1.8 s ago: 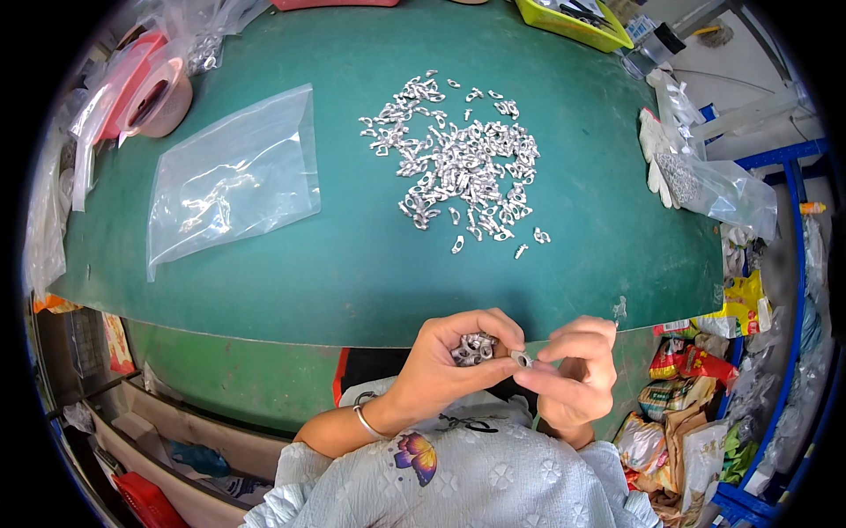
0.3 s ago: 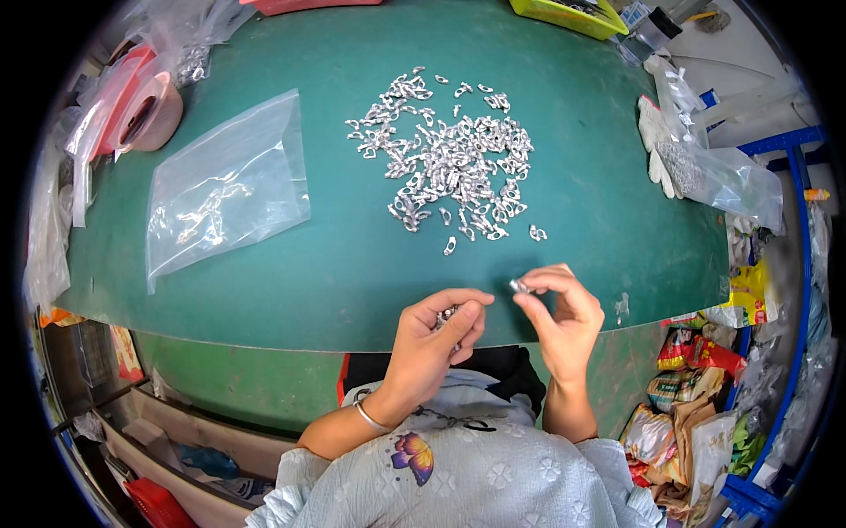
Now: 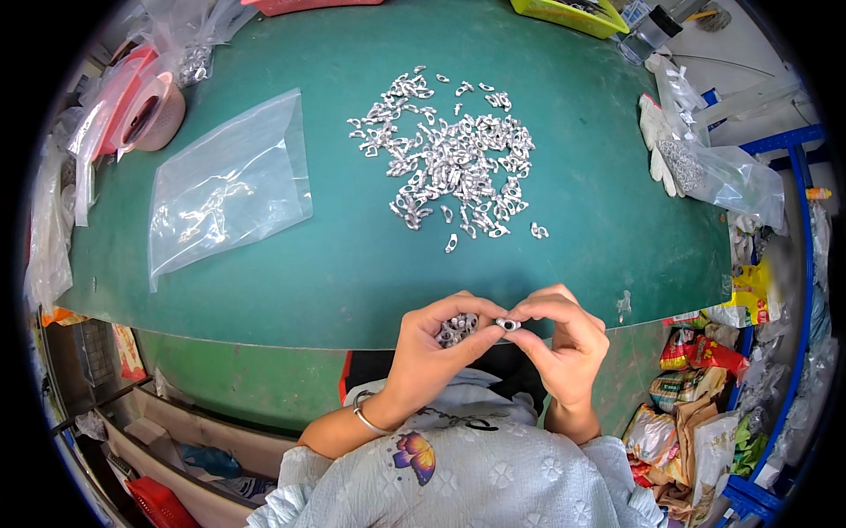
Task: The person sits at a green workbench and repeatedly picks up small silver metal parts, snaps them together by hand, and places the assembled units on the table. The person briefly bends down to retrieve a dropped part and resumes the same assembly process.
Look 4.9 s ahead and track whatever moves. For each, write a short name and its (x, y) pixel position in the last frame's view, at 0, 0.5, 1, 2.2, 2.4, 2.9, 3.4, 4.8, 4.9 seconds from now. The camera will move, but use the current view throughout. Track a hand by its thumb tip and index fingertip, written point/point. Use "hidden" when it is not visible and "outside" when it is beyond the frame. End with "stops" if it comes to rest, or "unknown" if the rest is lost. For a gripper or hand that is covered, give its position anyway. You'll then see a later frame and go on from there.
handful of small silver metal parts: (456, 330) (456, 343) (459, 345) (467, 351) (469, 353) (466, 344) (458, 334) (456, 348) (454, 350)
small silver metal part: (508, 323) (507, 339) (510, 345) (514, 354) (515, 358) (511, 353) hidden hidden hidden
small silver metal part: (543, 232) (543, 232) (543, 232) (543, 232) (543, 232) (543, 232) (541, 234) (506, 333) (506, 336)
small silver metal part: (534, 230) (534, 230) (534, 230) (534, 230) (534, 230) (534, 230) (533, 230) (495, 262) (495, 262)
left hand: (496, 333)/(500, 313) (500, 347)/(505, 331) (501, 350)/(506, 338) (502, 355)/(515, 352) (503, 356)/(516, 354) (495, 335)/(511, 344) (475, 303)/(493, 301) (498, 341)/(503, 319) (498, 343)/(503, 322)
right hand: (507, 331)/(521, 310) (510, 340)/(518, 326) (510, 348)/(520, 332) (506, 355)/(513, 340) (506, 359)/(511, 344) (507, 350)/(520, 335) (539, 243)/(547, 228) (507, 335)/(516, 318) (505, 337)/(515, 321)

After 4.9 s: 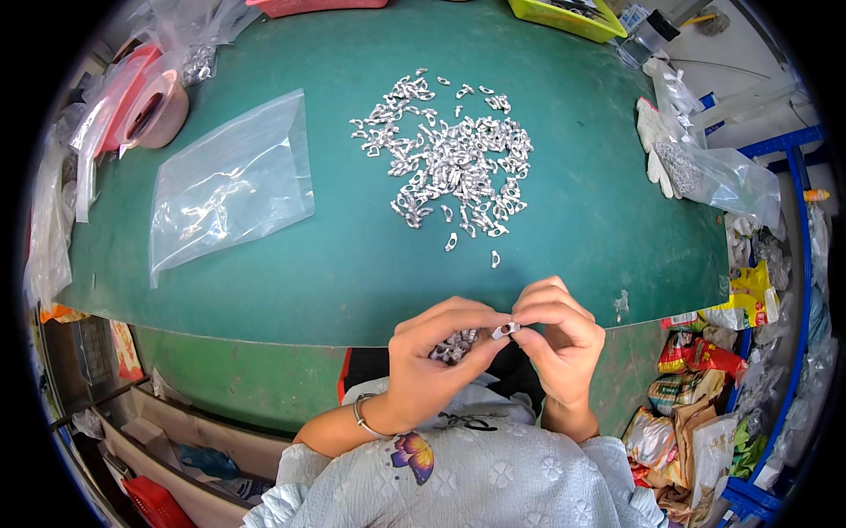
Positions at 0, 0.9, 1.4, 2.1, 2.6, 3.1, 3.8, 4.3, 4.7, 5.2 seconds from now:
small silver metal part: (505, 330) (512, 332) (524, 331) (523, 333) (512, 341) (510, 343) (510, 345) (511, 353) (511, 353) (503, 356)
left hand: (497, 339)/(502, 317) (502, 345)/(502, 319) (470, 331)/(499, 315) (475, 328)/(496, 319) (496, 350)/(503, 333) (497, 351)/(502, 334) (497, 352)/(507, 342) (498, 359)/(511, 348) stops
right hand: (504, 332)/(514, 316) (510, 333)/(523, 319) (521, 331)/(532, 318) (519, 334)/(532, 321) (503, 343)/(522, 332) (503, 346)/(519, 333) (496, 350)/(514, 330) (496, 359)/(513, 337) stops

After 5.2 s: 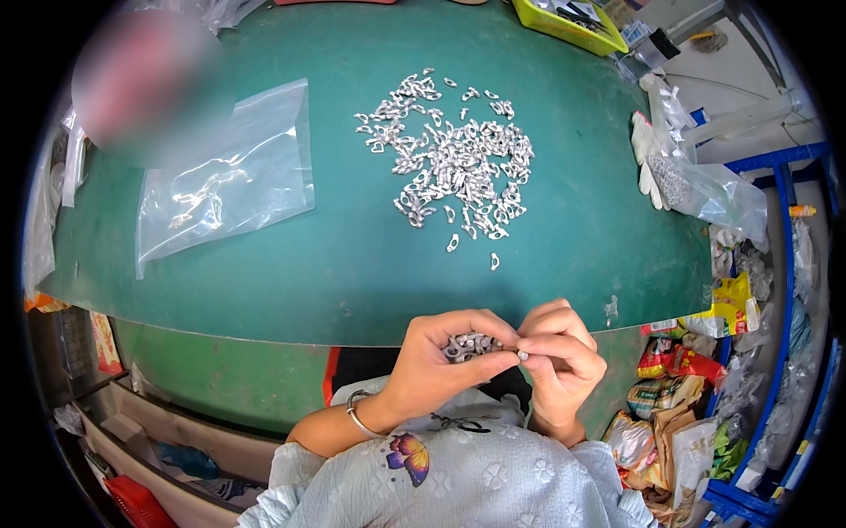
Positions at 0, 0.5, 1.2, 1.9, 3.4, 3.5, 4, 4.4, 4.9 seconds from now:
handful of small silver metal parts: (471, 347) (467, 349) (464, 364) (454, 327) (462, 349) (461, 350) (483, 359) (499, 374) (490, 386)
small silver metal part: (522, 355) (516, 354) (512, 342) (491, 324) hidden hidden hidden hidden hidden
small silver metal part: (494, 261) (494, 261) (494, 261) (494, 261) (518, 341) (518, 339) (541, 352) (561, 369) (554, 386)
left hand: (508, 358)/(512, 345) (506, 355)/(513, 344) (495, 335)/(512, 351) (483, 327)/(492, 324) (505, 350)/(512, 332) (504, 351)/(510, 333) (530, 360)/(531, 342) (548, 375)/(552, 358) (540, 390)/(549, 373)
right hand: (507, 356)/(517, 341) (504, 358)/(514, 335) (495, 353)/(507, 320) (527, 289)/(530, 267) (513, 346)/(520, 328) (510, 344)/(519, 327) (541, 358)/(542, 341) (565, 371)/(563, 355) (553, 388)/(561, 371)

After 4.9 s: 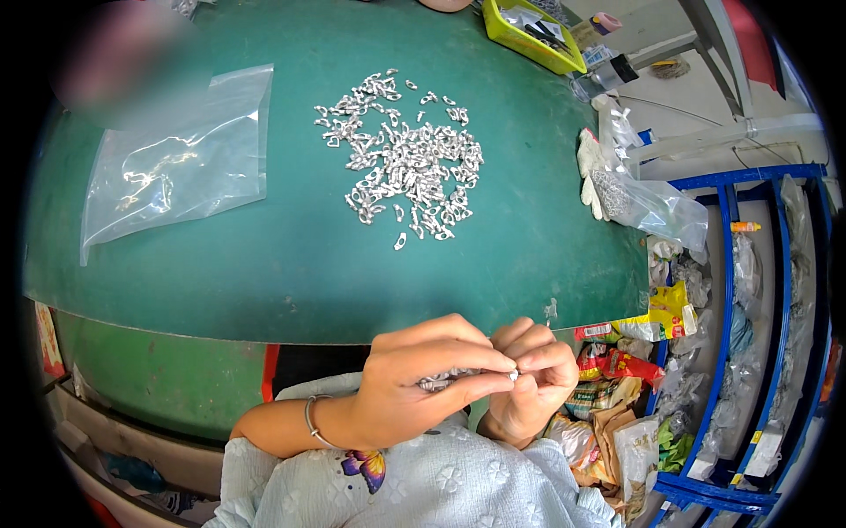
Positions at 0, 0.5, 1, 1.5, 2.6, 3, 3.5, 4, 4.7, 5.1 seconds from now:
handful of small silver metal parts: (447, 379) (450, 384) (455, 391) (457, 392) (411, 340) (399, 327) (421, 353) (422, 359) (403, 321) (406, 335)
small silver metal part: (513, 375) (518, 382) (526, 388) (530, 390) (564, 256) stops
left hand: (496, 381)/(506, 364) (496, 387)/(508, 370) (504, 390)/(515, 376) (506, 391)/(516, 379) (450, 339)/(453, 330) (432, 327)/(435, 316) (456, 360)/(446, 292) (468, 375)/(454, 306) (440, 312)/(440, 315) (448, 335)/(446, 317)
right hand: (509, 378)/(515, 363) (514, 382)/(520, 368) (525, 388)/(523, 373) (533, 388)/(522, 375) (563, 262)/(564, 260) (508, 251)/(517, 240) (456, 328)/(456, 306) (461, 367)/(458, 347) (438, 335)/(448, 321) (463, 331)/(465, 321)

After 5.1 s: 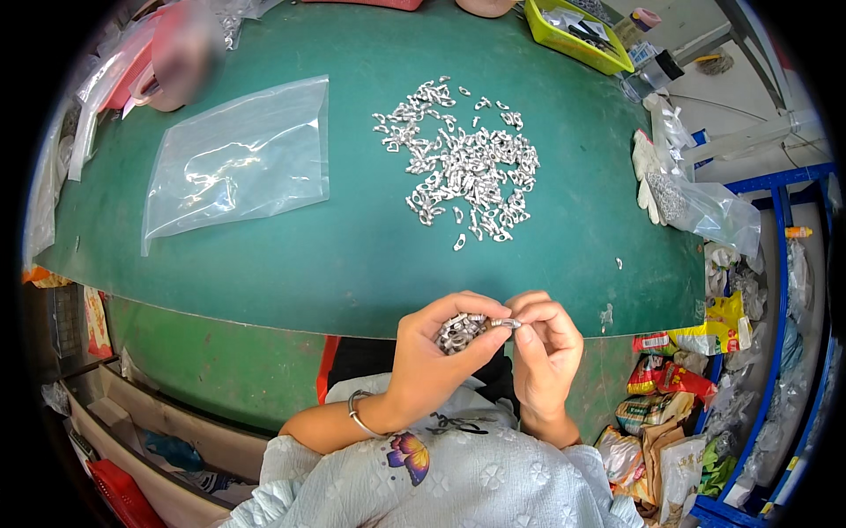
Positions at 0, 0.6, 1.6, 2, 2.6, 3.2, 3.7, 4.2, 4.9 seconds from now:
handful of small silver metal parts: (460, 331) (468, 352) (467, 356) (467, 357) (468, 356) (466, 350) (457, 321) (462, 322) (455, 313)
small silver metal part: (506, 323) (515, 351) (515, 356) (516, 354) (516, 354) (516, 347) (565, 269) (610, 260) (610, 260)
left hand: (500, 333)/(499, 315) (514, 361)/(519, 338) (515, 369)/(517, 346) (515, 368)/(517, 345) (516, 368)/(518, 344) (513, 358)/(517, 340) (495, 319)/(499, 305) (493, 316)/(498, 311) (489, 308)/(495, 300)
right hand: (515, 329)/(517, 320) (537, 340)/(519, 346) (538, 340)/(519, 352) (536, 343)/(522, 361) (535, 341)/(521, 359) (528, 342)/(516, 337) (569, 279)/(570, 275) (528, 249)/(531, 238) (526, 267)/(525, 254)

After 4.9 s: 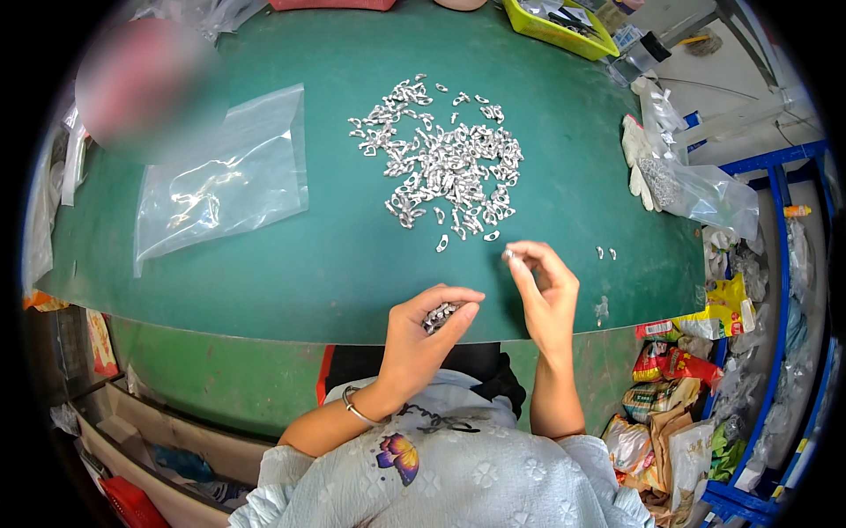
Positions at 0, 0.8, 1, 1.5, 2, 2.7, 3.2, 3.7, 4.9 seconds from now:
handful of small silver metal parts: (439, 317) (441, 350) (440, 352) (420, 321) (422, 317) (437, 346) (434, 333) (438, 337) (446, 346)
small silver metal part: (508, 253) (496, 341) (497, 345) (585, 253) (580, 259) stops
small silver metal part: (492, 236) (492, 236) (492, 236) (492, 236) (494, 257) (496, 332) (492, 336) (497, 339) (501, 338)
left hand: (474, 310)/(479, 301) (490, 345)/(498, 327) (488, 345)/(497, 328) (457, 314)/(460, 305) (456, 310)/(459, 297) (487, 341)/(493, 318) (479, 335)/(483, 323) (482, 341)/(488, 328) (484, 340)/(489, 350)
right hand: (512, 264)/(510, 251) (501, 343)/(508, 324) (501, 344)/(508, 326) (584, 258)/(590, 252) (498, 265)/(500, 259) (491, 339)/(495, 326) (485, 354)/(500, 325) (491, 349)/(508, 334) (495, 343)/(507, 324)

